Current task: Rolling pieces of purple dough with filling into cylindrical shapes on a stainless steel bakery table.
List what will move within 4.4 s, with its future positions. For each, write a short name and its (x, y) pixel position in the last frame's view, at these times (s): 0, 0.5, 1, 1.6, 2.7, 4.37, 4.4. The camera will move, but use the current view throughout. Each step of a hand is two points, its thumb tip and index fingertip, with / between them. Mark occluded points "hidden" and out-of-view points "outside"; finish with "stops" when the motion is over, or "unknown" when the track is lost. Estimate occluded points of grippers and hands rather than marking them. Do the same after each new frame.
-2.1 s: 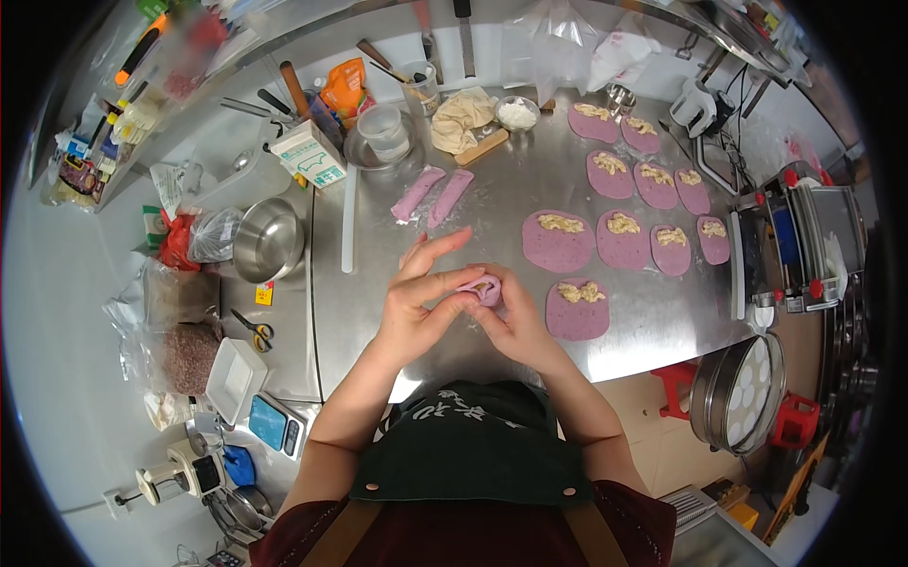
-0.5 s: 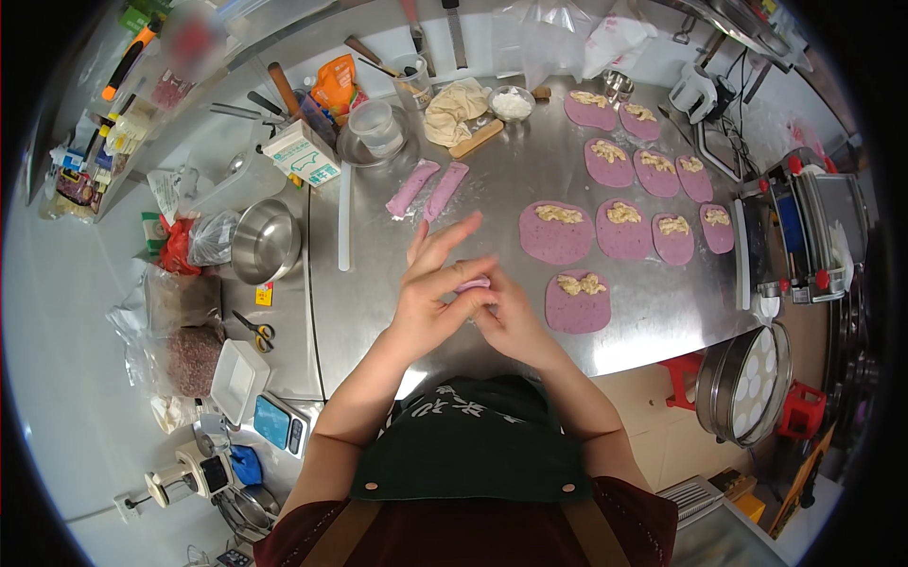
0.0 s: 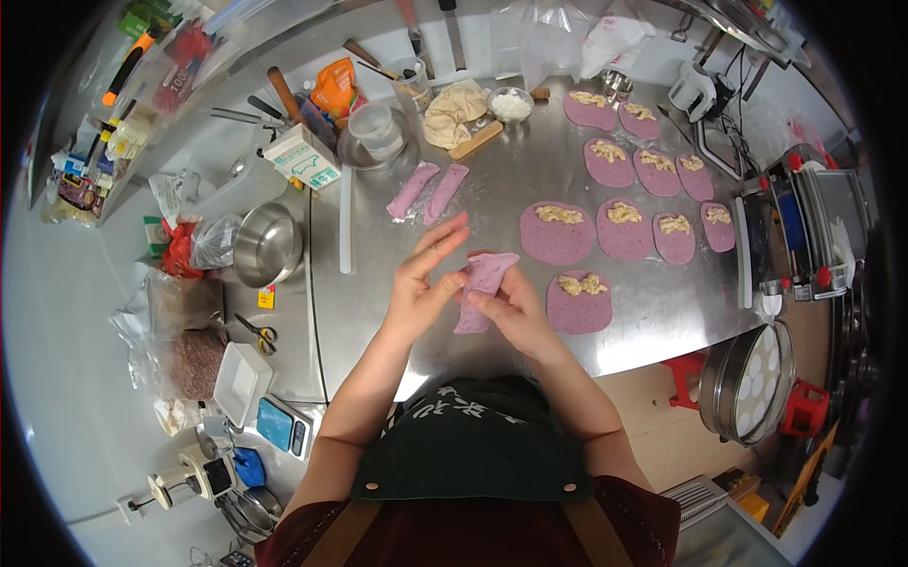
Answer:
purple filled dough roll: (481, 288) (477, 288) (474, 288) (471, 295) (493, 253) (471, 208) (471, 208)
left hand: (471, 275)/(469, 231) (473, 251)/(478, 233) (483, 258)/(490, 237) (494, 260)/(496, 228) (479, 290)/(473, 257) (453, 263)/(434, 245) (446, 254)/(426, 240)
right hand: (471, 293)/(471, 255) (464, 294)/(464, 260) (459, 301)/(461, 262) (462, 297)/(460, 264) (524, 263)/(513, 218) (473, 295)/(484, 268) (471, 294)/(483, 267)

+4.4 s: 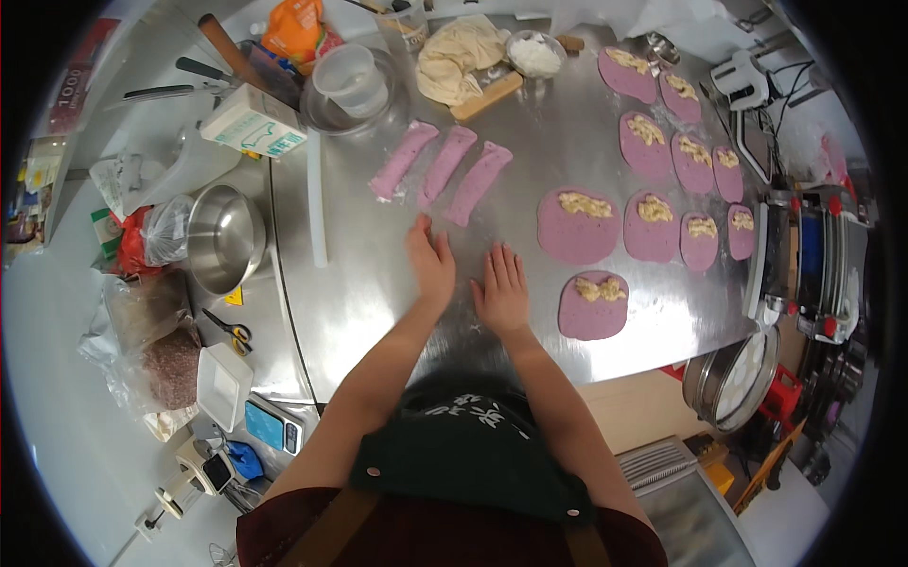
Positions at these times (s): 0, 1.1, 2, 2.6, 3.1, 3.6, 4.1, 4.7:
purple filled dough roll: (403, 159) (411, 153) (416, 149) (401, 142) (355, 183) (403, 157) (405, 153) (424, 191)
left hand: (447, 235)/(423, 216) (411, 177)/(382, 158) (426, 166)/(400, 146) (410, 151)/(389, 140) (330, 170)/(336, 161) (409, 141)/(410, 138) (376, 148)/(404, 132) (406, 174)/(405, 166)
right hand: (474, 280)/(489, 251) (478, 279)/(493, 253) (479, 283)/(494, 256) (478, 283)/(492, 257) (481, 285)/(495, 256) (478, 285)/(494, 256) (396, 234)/(410, 170) (424, 204)/(426, 188)

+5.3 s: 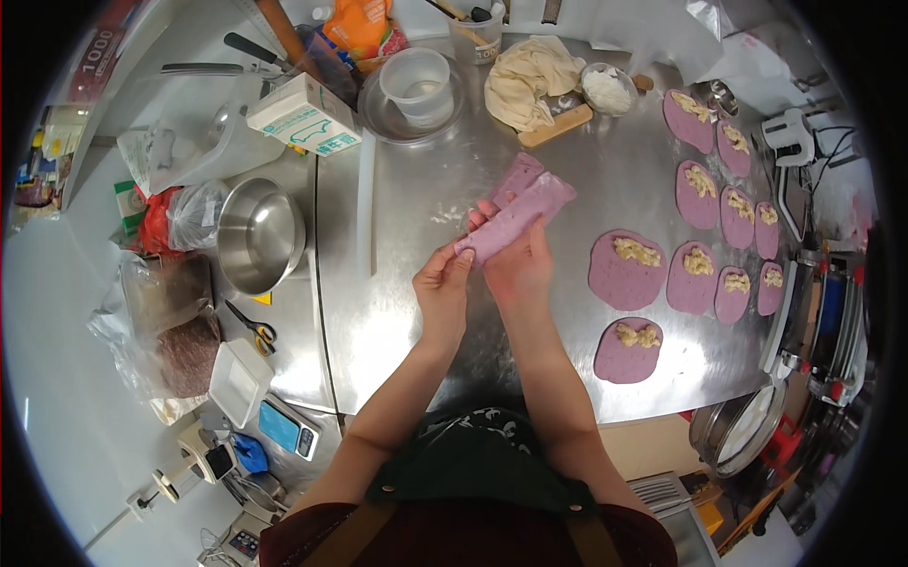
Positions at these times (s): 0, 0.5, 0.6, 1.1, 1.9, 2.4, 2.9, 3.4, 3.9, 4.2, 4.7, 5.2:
purple filled dough roll: (514, 220) (497, 248) (482, 236) (464, 171) (465, 179) stops
left hand: (469, 252)/(467, 235) (453, 266)/(458, 267) (439, 257)/(444, 257) (427, 180)/(427, 184) (464, 287)/(439, 269) (468, 288)/(439, 275) (478, 291)/(449, 277) (478, 289)/(449, 275) (481, 290)/(452, 275) (481, 286)/(453, 272) (383, 341)/(365, 331) (400, 401)/(398, 394)
right hand: (547, 215)/(506, 195) (514, 237)/(501, 227) (494, 223)/(486, 214) (465, 156)/(467, 162) (603, 339)/(604, 330) (627, 124)/(625, 125) (619, 94)/(614, 92) (630, 91)/(628, 92) (641, 146)/(638, 143) (612, 200)/(608, 197) (540, 322)/(536, 321) (469, 331)/(469, 330)

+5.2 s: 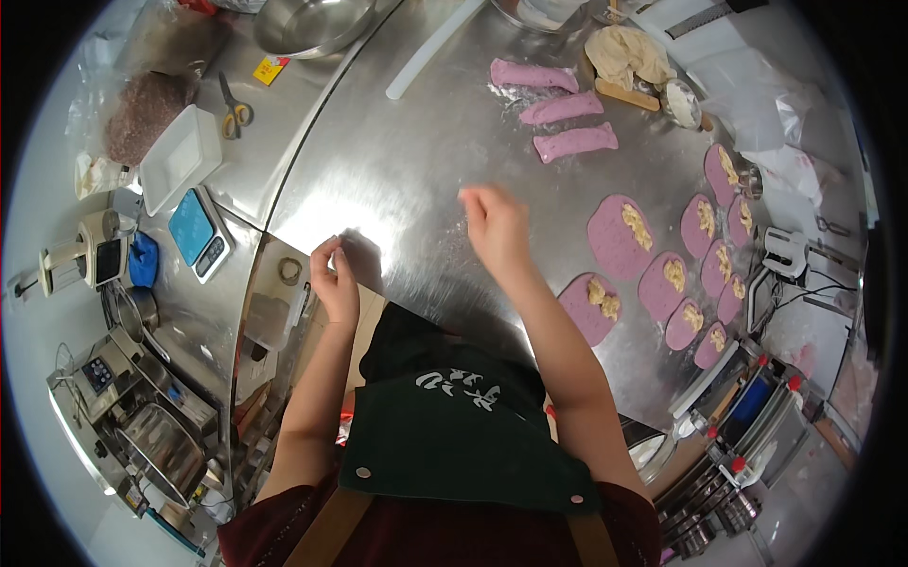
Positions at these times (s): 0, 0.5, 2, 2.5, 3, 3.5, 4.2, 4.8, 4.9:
left hand: (336, 251)/(338, 243) (359, 239)/(362, 232) (466, 259)/(477, 220) (469, 226)/(483, 191) (594, 141)/(592, 143) (578, 182)/(579, 179) (607, 191)/(606, 190) (612, 202)/(608, 197) (611, 202)/(608, 197)
right hand: (467, 195)/(466, 195) (489, 257)/(488, 255) (477, 269)/(492, 237) (500, 274)/(510, 244) (625, 151)/(625, 144) (654, 176)/(659, 169) (636, 239)/(633, 230) stops

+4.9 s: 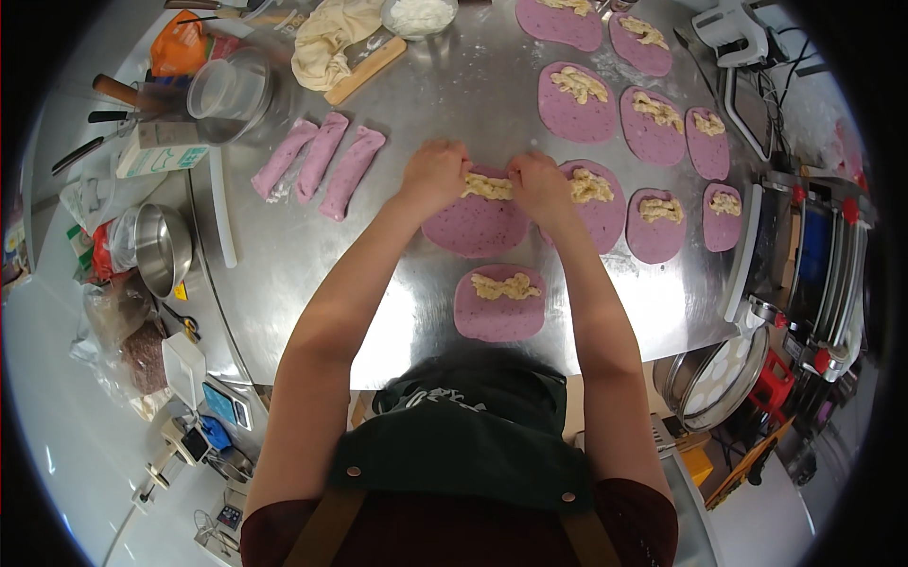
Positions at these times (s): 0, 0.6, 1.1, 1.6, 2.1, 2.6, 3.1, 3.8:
left hand: (465, 164)/(460, 162) (472, 164)/(469, 163) (478, 168)/(476, 168) (481, 172)/(484, 168) (486, 178)/(487, 179) (483, 175)/(486, 176) (489, 183)/(490, 183) (492, 182)/(508, 169)
right hand: (515, 174)/(514, 173) (513, 169)/(507, 166) (510, 177)/(499, 171) (513, 180)/(498, 175) (518, 189)/(506, 174) (526, 186)/(513, 176) (525, 199)/(511, 184) (531, 201)/(521, 166)

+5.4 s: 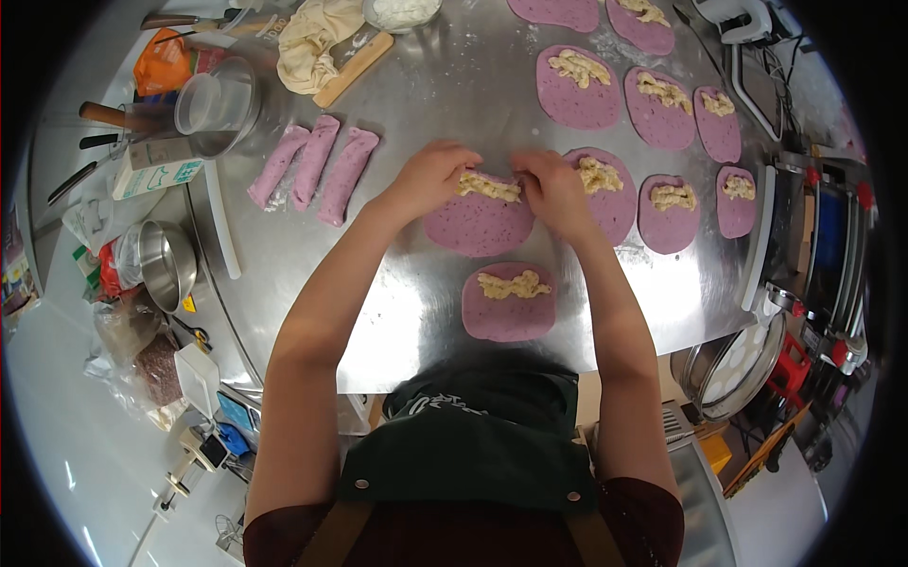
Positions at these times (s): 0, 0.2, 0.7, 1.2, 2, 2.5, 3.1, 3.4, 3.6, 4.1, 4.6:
flat purple dough sheet with filling: (480, 213) (479, 213) (475, 212) (476, 214) (485, 223) (492, 226) (492, 224) (495, 227) (491, 223) (479, 218) (477, 218)
left hand: (461, 166)/(478, 159) (463, 174)/(477, 172) (440, 160)/(449, 155) (457, 169)/(459, 167) (489, 192)/(504, 175) (495, 200)/(512, 174) (498, 197)/(510, 167) (503, 204)/(523, 176) (499, 188)/(520, 156) (460, 178)/(476, 166) (462, 176)/(462, 173)
right hand: (528, 178)/(515, 162) (530, 193)/(515, 178) (504, 176)/(501, 171) (493, 178)/(493, 173) (534, 192)/(520, 178) (535, 205)/(527, 174) (542, 213)/(531, 179) (538, 218)/(526, 182) (544, 209)/(537, 174) (527, 207)/(519, 181) (497, 194)/(504, 188)

